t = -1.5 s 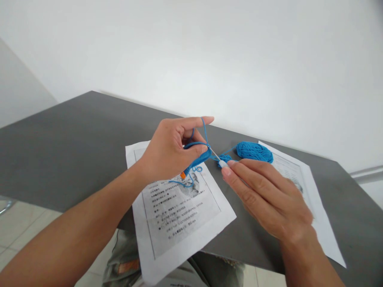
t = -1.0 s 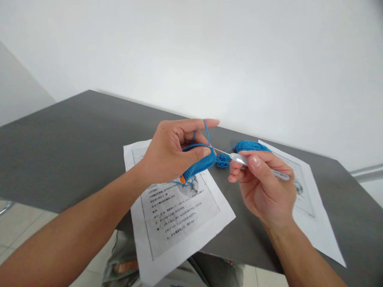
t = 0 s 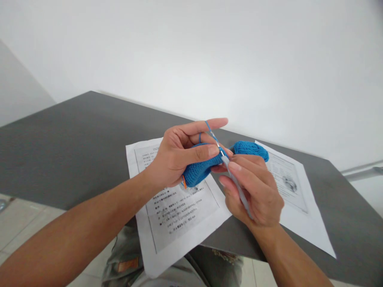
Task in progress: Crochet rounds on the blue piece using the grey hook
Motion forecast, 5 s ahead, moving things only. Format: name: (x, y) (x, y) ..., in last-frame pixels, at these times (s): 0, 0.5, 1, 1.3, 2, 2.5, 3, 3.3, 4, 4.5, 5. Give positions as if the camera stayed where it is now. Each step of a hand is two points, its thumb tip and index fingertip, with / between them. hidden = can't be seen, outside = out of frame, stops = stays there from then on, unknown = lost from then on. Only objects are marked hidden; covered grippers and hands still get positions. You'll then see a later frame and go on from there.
blue crochet piece: (200, 167) (199, 163) (194, 163) (192, 165) (191, 166) (208, 167) (212, 167) (211, 167) (210, 166) (210, 166) (207, 164)
grey crochet hook: (234, 177) (247, 170) (249, 172) (255, 174) (259, 172) (241, 157) (245, 157) (247, 158) (248, 161) (252, 163) (252, 165)
left hand: (227, 149)/(227, 123) (221, 147)/(221, 125) (216, 153)/(221, 135) (214, 157)/(221, 141) (213, 158)/(220, 146) (225, 153)/(226, 137) (227, 155)/(226, 143) (228, 155)/(222, 132) (225, 154)/(219, 129) (222, 156)/(218, 129) (219, 150)/(215, 127)
right hand: (218, 176)/(225, 164) (231, 172)/(238, 158) (236, 174)/(240, 165) (239, 176)/(243, 165) (245, 174)/(249, 162) (240, 150)/(236, 147) (247, 153)/(243, 147) (244, 155)/(243, 148) (241, 158)/(243, 150) (243, 162)/(244, 154) (241, 163)/(244, 153)

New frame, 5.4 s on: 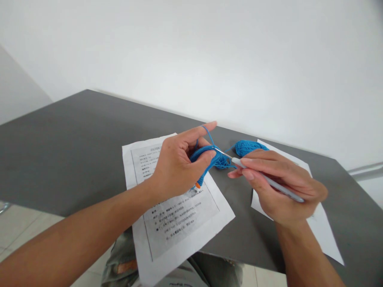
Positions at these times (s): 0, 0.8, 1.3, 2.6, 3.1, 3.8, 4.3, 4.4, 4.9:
grey crochet hook: (257, 173) (244, 179) (236, 178) (226, 165) (257, 165) (244, 171) (237, 181) (239, 179) (250, 176)
left hand: (217, 153)/(218, 126) (218, 158)/(222, 133) (228, 146)/(216, 127) (213, 150)/(216, 139) (214, 151)/(219, 142) (224, 150)/(224, 141) (230, 149)/(222, 131) (228, 146)/(221, 131) (227, 151)/(223, 137)
right hand: (238, 171)/(244, 161) (225, 170)/(226, 159) (221, 173)/(220, 162) (232, 188)/(222, 172) (254, 160)/(247, 156) (237, 158)/(232, 159) (220, 177)/(230, 163) (223, 176)/(233, 162) (233, 176)/(241, 164)

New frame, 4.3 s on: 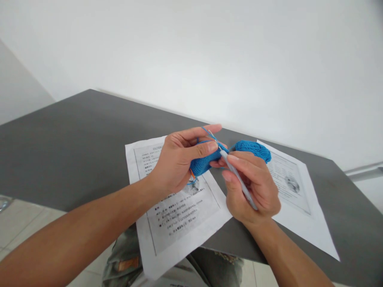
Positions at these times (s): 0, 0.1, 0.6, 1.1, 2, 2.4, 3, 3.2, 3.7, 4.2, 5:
blue crochet piece: (205, 160) (203, 162) (203, 162) (198, 163) (192, 164) (193, 167) (201, 163) (207, 165) (210, 168) stops
grey crochet hook: (236, 175) (238, 172) (248, 170) (253, 173) (251, 174) (261, 176) (249, 157) (245, 161) (247, 158) (249, 161) (247, 162)
left hand: (230, 144)/(222, 129) (227, 142)/(221, 129) (227, 147)/(223, 134) (220, 150)/(221, 141) (214, 157)/(216, 152) (216, 162)/(218, 157) (226, 154)/(217, 149) (228, 159)/(224, 152) (229, 162)/(226, 155) (227, 157)/(225, 153) (226, 154)/(222, 131)
right hand: (220, 172)/(230, 157) (223, 171)/(232, 155) (232, 171)/(239, 158) (239, 175)/(244, 163) (238, 179)/(239, 169) (245, 182)/(248, 172) (258, 151)/(244, 152) (240, 157)/(237, 149) (250, 157)/(246, 149) (245, 161)/(244, 151) (241, 162)/(243, 151)

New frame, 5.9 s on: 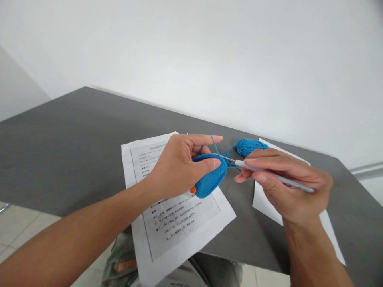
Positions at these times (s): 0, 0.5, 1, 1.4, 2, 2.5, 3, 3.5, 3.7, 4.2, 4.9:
grey crochet hook: (263, 172) (265, 173) (263, 173) (261, 176) (261, 167) (261, 172) (264, 174) (265, 175) (264, 176) (272, 172) (266, 174)
left hand: (222, 164)/(224, 140) (221, 164)/(222, 139) (217, 161)/(222, 138) (215, 156)/(222, 137) (223, 161)/(226, 136) (222, 163)/(226, 140) (218, 162)/(224, 139) (215, 158)/(224, 139) (215, 157)/(223, 138) (220, 160)/(226, 137) (224, 164)/(226, 140)
right hand: (250, 175)/(251, 162) (255, 176)/(255, 164) (245, 175)/(247, 162) (238, 174)/(241, 164) (254, 165)/(251, 156) (252, 173)/(251, 161) (244, 176)/(248, 163) (244, 175)/(245, 164) (242, 174)/(244, 163) (260, 164)/(261, 159) (252, 175)/(255, 162)

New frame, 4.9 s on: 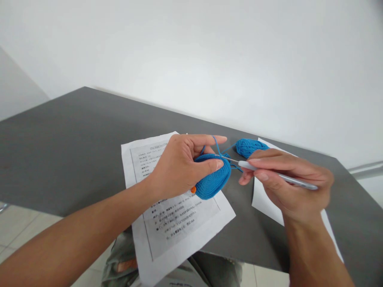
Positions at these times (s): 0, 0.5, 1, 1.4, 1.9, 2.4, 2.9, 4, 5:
blue crochet piece: (212, 177) (211, 171) (209, 165) (210, 172) (210, 171) (213, 175) (210, 176) (206, 158) (210, 170)
grey crochet hook: (267, 173) (267, 173) (263, 174) (267, 174) (266, 176) (262, 165) (267, 172) (261, 178) (246, 172)
left hand: (225, 164)/(226, 140) (218, 158)/(225, 138) (214, 154)/(223, 139) (217, 159)/(226, 140) (215, 158)/(226, 140) (226, 163)/(231, 137) (225, 164)/(227, 138) (213, 153)/(228, 141) (233, 153)/(223, 130)
right hand: (253, 174)/(256, 161) (244, 173)/(251, 161) (240, 169)/(244, 158) (246, 171)/(251, 160) (243, 175)/(249, 167) (261, 159)/(253, 157) (255, 173)/(255, 161) (238, 169)/(239, 159) (232, 165)/(234, 156)

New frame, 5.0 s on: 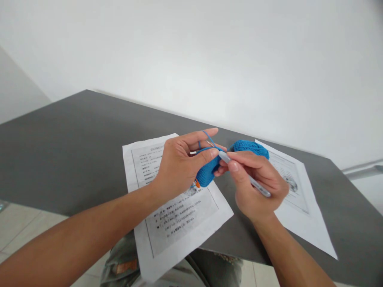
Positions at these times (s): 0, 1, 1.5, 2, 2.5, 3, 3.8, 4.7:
blue crochet piece: (208, 168) (203, 161) (198, 153) (198, 154) (203, 162) (204, 161) (202, 164) (187, 175)
grey crochet hook: (239, 170) (235, 174) (223, 161) (254, 172) (241, 171) (240, 170) (238, 172) (178, 191)
left hand: (228, 152)/(220, 132) (224, 148)/(216, 131) (211, 145)/(212, 132) (209, 151)/(214, 142) (220, 155)/(218, 131) (215, 150)/(221, 137) (223, 145)/(220, 135) (200, 139)/(210, 134)
right hand: (227, 164)/(229, 155) (221, 174)/(219, 160) (227, 183)/(224, 164) (237, 171)/(241, 159) (226, 160)/(226, 153) (227, 158)/(227, 156) (211, 175)/(231, 145) (204, 156)/(199, 158)

